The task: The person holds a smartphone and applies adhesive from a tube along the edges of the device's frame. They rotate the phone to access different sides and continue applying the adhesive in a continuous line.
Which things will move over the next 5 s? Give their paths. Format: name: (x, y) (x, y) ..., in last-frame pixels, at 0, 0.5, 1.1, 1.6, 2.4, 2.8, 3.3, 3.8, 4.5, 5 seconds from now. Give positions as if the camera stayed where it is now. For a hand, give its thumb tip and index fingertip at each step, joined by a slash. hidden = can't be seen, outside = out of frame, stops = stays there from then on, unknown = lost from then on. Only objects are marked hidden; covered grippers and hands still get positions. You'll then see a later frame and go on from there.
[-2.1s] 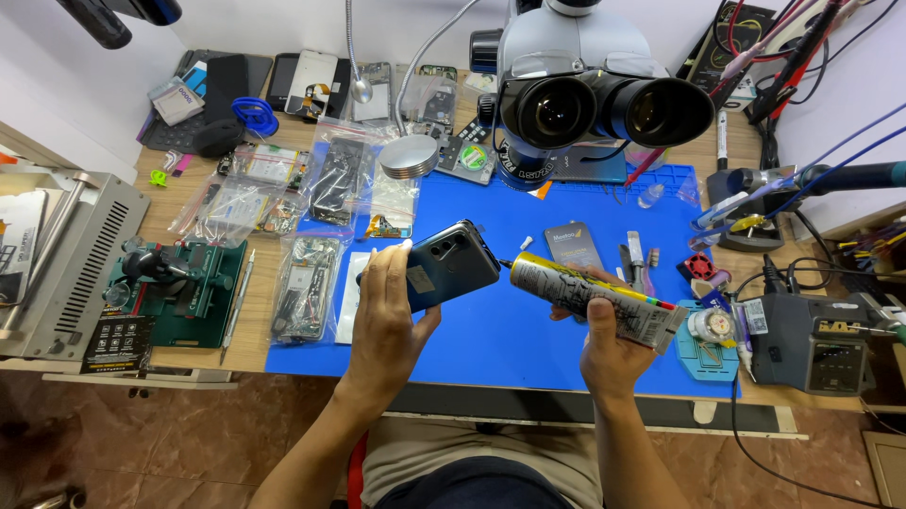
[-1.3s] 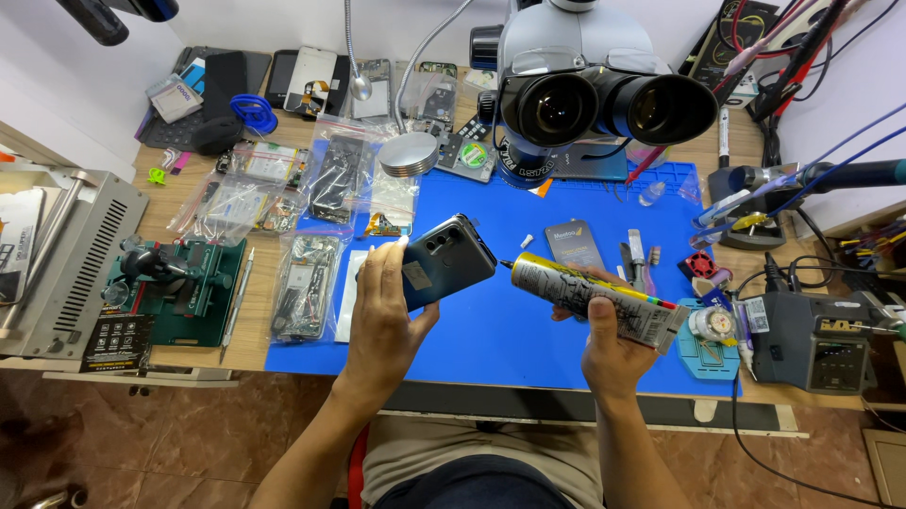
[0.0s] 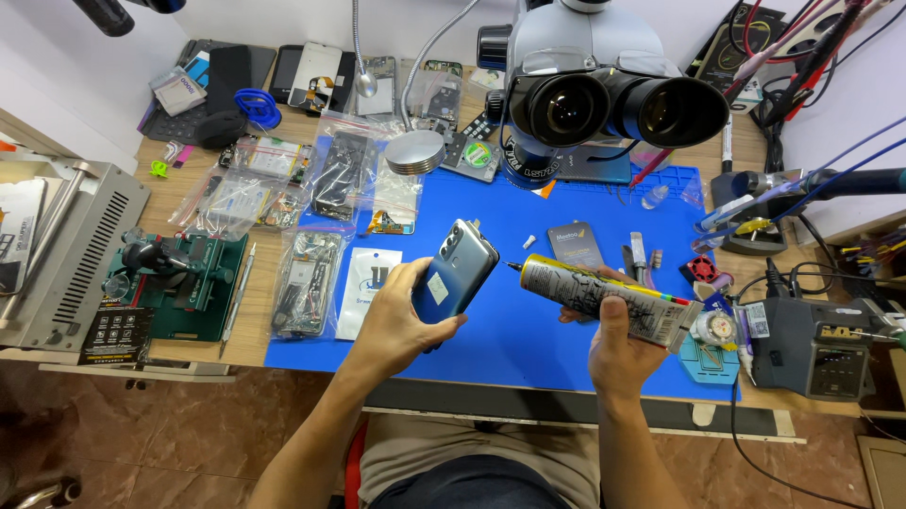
dark blue smartphone: (452, 274) (453, 276) (450, 271) (459, 289) (464, 292) (465, 291) (464, 291) (462, 290) stops
adhesive tube with yellow trim: (604, 298) (600, 300) (608, 270) (629, 279) (622, 281) stops
left hand: (465, 321)/(433, 258) (465, 320)/(432, 259) (452, 304)/(422, 243) (446, 315)/(438, 254) (446, 316)/(443, 259) (448, 318)/(445, 258) (447, 317)/(444, 258) stops
right hand: (610, 297)/(599, 273) (602, 297)/(594, 275) (662, 264)/(622, 255) (649, 272)/(629, 263) (624, 275)/(608, 260) (617, 276)/(612, 263) (614, 279)/(613, 267) (612, 280)/(613, 268) (614, 278)/(604, 263) (621, 275)/(606, 258)

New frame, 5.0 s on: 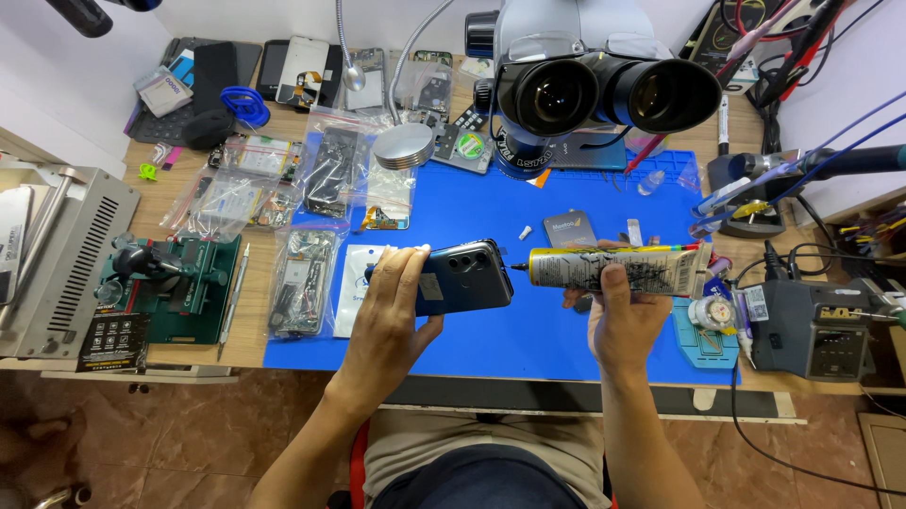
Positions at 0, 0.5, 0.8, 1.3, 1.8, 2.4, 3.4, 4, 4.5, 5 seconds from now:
adhesive tube with yellow trim: (614, 270) (614, 271) (611, 272) (610, 271) (607, 274) (612, 250) (527, 314) stops
left hand: (439, 305)/(432, 246) (438, 306)/(430, 247) (437, 306)/(429, 247) (436, 303)/(425, 243) (434, 302)/(420, 244) (438, 317)/(420, 253) stops
right hand: (616, 262)/(601, 245) (606, 266)/(603, 251) (611, 264)/(597, 249) (603, 267)/(594, 250) (605, 269)/(594, 253) (651, 244)/(616, 239) (529, 284)/(516, 270) (521, 276)/(502, 272) stops

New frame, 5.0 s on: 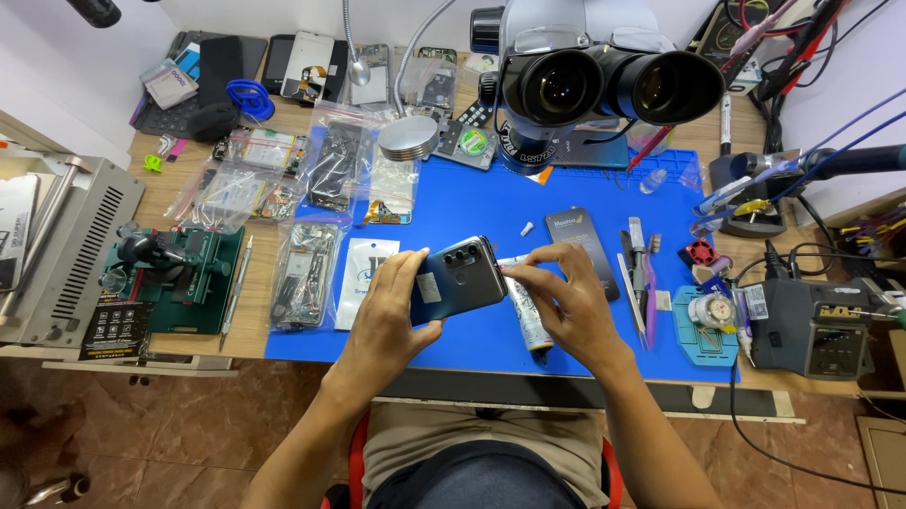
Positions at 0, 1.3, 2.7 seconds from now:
dark blue smartphone: (450, 281) (448, 267) (426, 275)
right hand: (525, 274)/(505, 271) (520, 287)/(500, 265) (537, 340)/(524, 312)

